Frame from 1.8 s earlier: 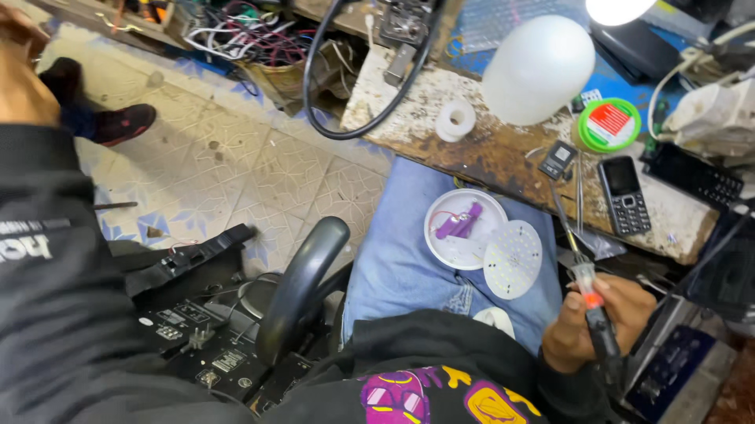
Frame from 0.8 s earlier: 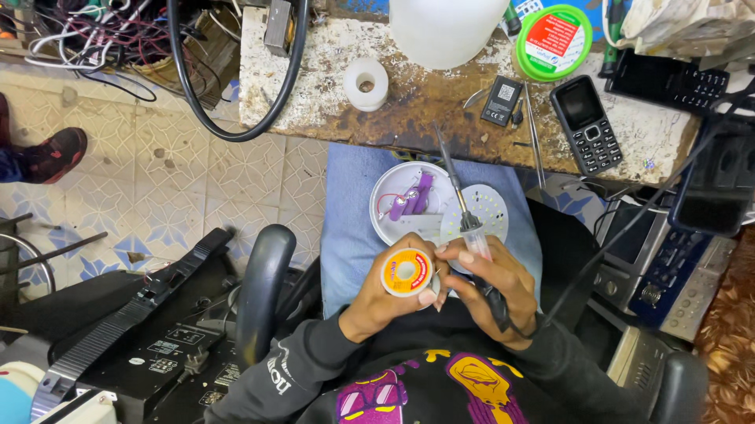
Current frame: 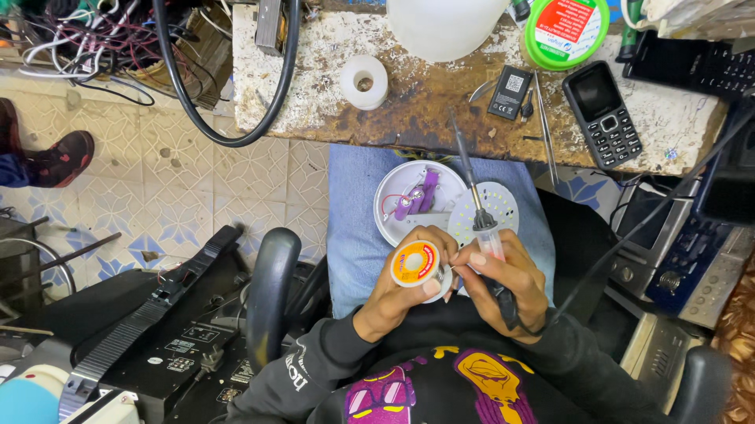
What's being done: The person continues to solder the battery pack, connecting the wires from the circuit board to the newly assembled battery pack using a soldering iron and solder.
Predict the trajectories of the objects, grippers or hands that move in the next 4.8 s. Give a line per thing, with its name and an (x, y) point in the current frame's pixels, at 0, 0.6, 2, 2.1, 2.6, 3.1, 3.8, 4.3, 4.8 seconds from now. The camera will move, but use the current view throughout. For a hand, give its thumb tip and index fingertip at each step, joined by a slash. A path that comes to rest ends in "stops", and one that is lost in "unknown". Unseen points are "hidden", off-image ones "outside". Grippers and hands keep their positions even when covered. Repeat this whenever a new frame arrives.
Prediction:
soldering iron: (491, 245) (530, 220) (544, 230) (541, 230) (534, 233) stops
solder spool with orange label: (416, 265) (388, 248) (411, 233) (411, 233) (408, 233) (409, 233) stops
left hand: (436, 292)/(444, 265) (429, 260)/(418, 257) (407, 221)/(409, 221) (406, 220)/(408, 221) (404, 218)/(406, 220) (402, 219)/(405, 223) (407, 217)/(408, 220) (410, 219)/(411, 218) (411, 218)/(413, 214)
right hand: (459, 273)/(472, 264) (493, 254)/(510, 235) (562, 234)/(568, 236) (558, 236)/(564, 237) (548, 238)/(559, 237) stops

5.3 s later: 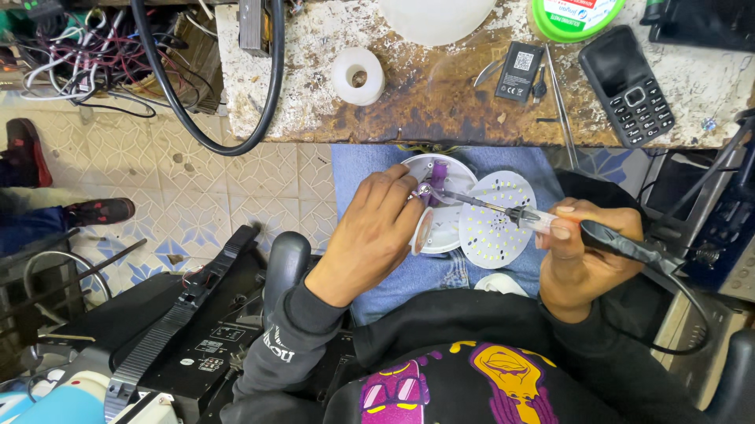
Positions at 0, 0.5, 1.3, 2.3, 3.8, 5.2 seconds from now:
soldering iron: (550, 224) (549, 223) (550, 224) (551, 225) (499, 248) (548, 233)
solder spool with orange label: (420, 231) (421, 229) (423, 227) (357, 186) (375, 206) (379, 194)
left hand: (415, 217)/(416, 213) (425, 216)/(417, 213) (431, 215)/(419, 209) (399, 191)/(372, 169) (401, 215)/(394, 196) (409, 189)/(391, 172)
right hand: (566, 228)/(579, 225) (567, 230)/(579, 226) (565, 229)/(579, 227) (566, 229)/(573, 229) (488, 266)/(508, 250) (555, 254)/(563, 238)

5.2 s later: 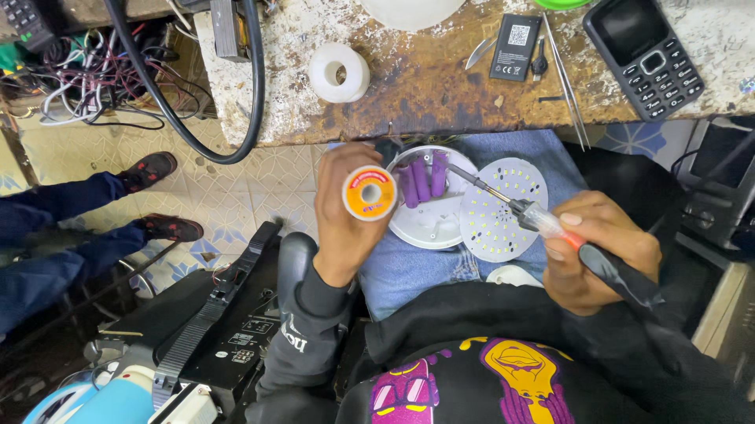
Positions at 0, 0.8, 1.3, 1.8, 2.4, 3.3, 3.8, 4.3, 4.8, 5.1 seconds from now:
soldering iron: (550, 226) (595, 227) (609, 228) (608, 222) (599, 223) (593, 226) (590, 226) (586, 230) (491, 224) (501, 229)
solder spool with orange label: (369, 193) (329, 118) stops
purple battery pack: (422, 179) (422, 179) (413, 167) (409, 182) (416, 184) (429, 187) (433, 206) (432, 211) (425, 201) (426, 201)
round white LED board: (503, 210) (503, 210) (503, 210) (503, 210) (503, 210) (503, 210) (503, 210) (503, 210) (489, 204) (501, 194)
left hand: (395, 188)/(376, 172) (383, 178)/(313, 143) (431, 193)/(440, 160) (438, 220)/(449, 203) (447, 206)/(439, 199) (434, 198)/(426, 175) (444, 223)/(441, 210) (453, 228)/(454, 208) (451, 217)/(450, 196) (454, 214)/(449, 194)
right hand: (557, 250)/(568, 230) (617, 258)/(637, 233) (630, 265)/(651, 238) (628, 258)/(647, 231) (618, 258)/(641, 233) (611, 260)/(633, 234) (605, 260)/(631, 236) (598, 269)/(627, 236) (450, 262)/(464, 246) (486, 248)/(476, 249)

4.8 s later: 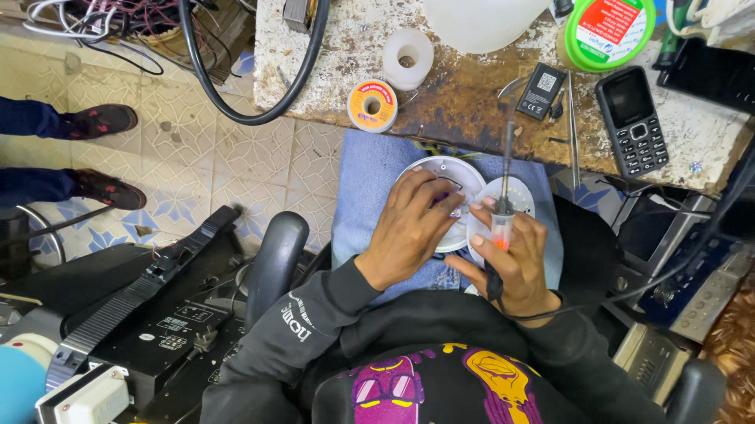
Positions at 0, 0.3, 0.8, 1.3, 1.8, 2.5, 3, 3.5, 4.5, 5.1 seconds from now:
soldering iron: (501, 231) (506, 238) (502, 242) (520, 249) (541, 259) (567, 260) (520, 247) (527, 240) (569, 269) (547, 276)
solder spool with orange label: (373, 106) (373, 106) (373, 106) (373, 106) (373, 106) (411, 176) (437, 241) (438, 236) (433, 211) (437, 207)
purple battery pack: (446, 200) (447, 200) (458, 195) (469, 191) (460, 190) stops
round white LED board: (500, 214) (510, 208) (524, 202) (522, 204) (515, 207) stops
left hand: (460, 222)/(464, 202) (464, 219)/(463, 200) (478, 201)/(471, 186) (476, 207)/(472, 181) (417, 152)/(347, 103) (435, 203)/(426, 161) (464, 268)/(463, 252) (462, 269)/(462, 243) (436, 213)/(433, 207) (440, 211)/(430, 205)
right hand: (453, 261)/(478, 244) (488, 253)/(482, 252) (485, 262)/(478, 257) (492, 271)/(490, 266) (513, 296)/(538, 276) (535, 300)/(564, 271) (483, 268)/(491, 266) (489, 255)/(498, 256) (580, 318)/(602, 294) (570, 316)/(582, 299)

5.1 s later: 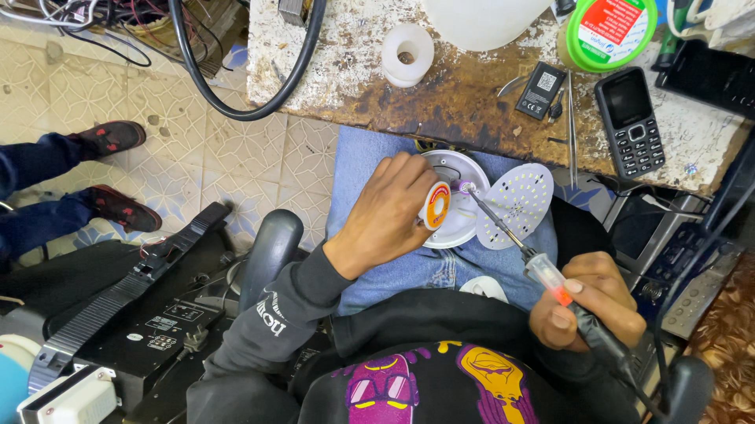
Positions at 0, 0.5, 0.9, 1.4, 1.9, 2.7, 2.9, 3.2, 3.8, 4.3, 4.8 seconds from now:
soldering iron: (547, 277) (539, 275) (536, 275) (540, 276) (535, 273) stops
left hand: (439, 210)/(430, 205) (434, 212)/(429, 206) (439, 210)/(430, 204) (434, 211)/(431, 203) (429, 212)/(432, 201) (428, 213)/(433, 200) (429, 212)/(433, 201) (432, 213)/(435, 201) (423, 219)/(433, 202) stops
right hand: (570, 317)/(582, 300) (553, 305)/(567, 291) (543, 306)/(558, 291) (549, 305)/(563, 292) (540, 307)/(559, 291) (536, 308)/(555, 295) (537, 310)/(553, 295) (535, 313)/(553, 297) (535, 315)/(552, 296) (545, 314)/(559, 295) (541, 311)/(558, 294)

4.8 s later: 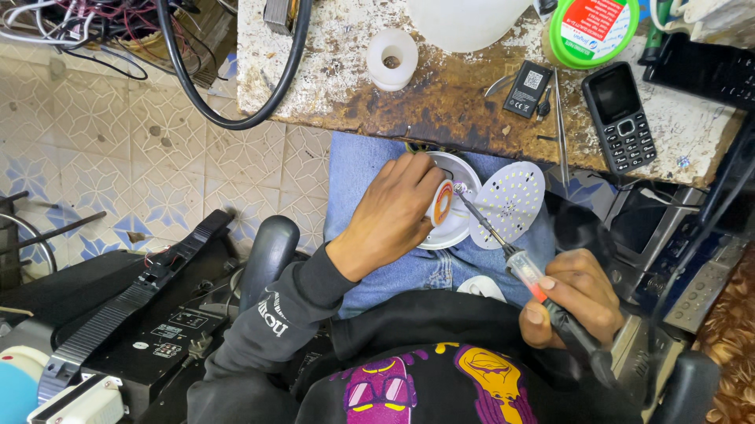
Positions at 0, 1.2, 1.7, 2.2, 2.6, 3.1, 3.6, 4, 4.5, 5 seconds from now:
soldering iron: (527, 274) (534, 276) (580, 263) (520, 259) (540, 267) (561, 251) (537, 274) (525, 275) (518, 274) (516, 275)
solder spool with orange label: (439, 203) (435, 198) (435, 223) (446, 260) (440, 260) (402, 220) (416, 208) stops
left hand: (418, 216)/(430, 201) (434, 213)/(431, 198) (445, 253)/(454, 226) (472, 294)/(474, 268) (464, 315)/(473, 275) (438, 252)/(428, 237) (423, 225)/(421, 213) stops
right hand: (536, 308)/(552, 291) (545, 310)/(556, 291) (546, 309)/(586, 296) (482, 284)/(503, 292) (505, 285)/(525, 303) (527, 291)/(548, 286) (550, 322)/(551, 296) (531, 313)/(537, 292) (521, 316)/(528, 292) (518, 316)/(524, 292)

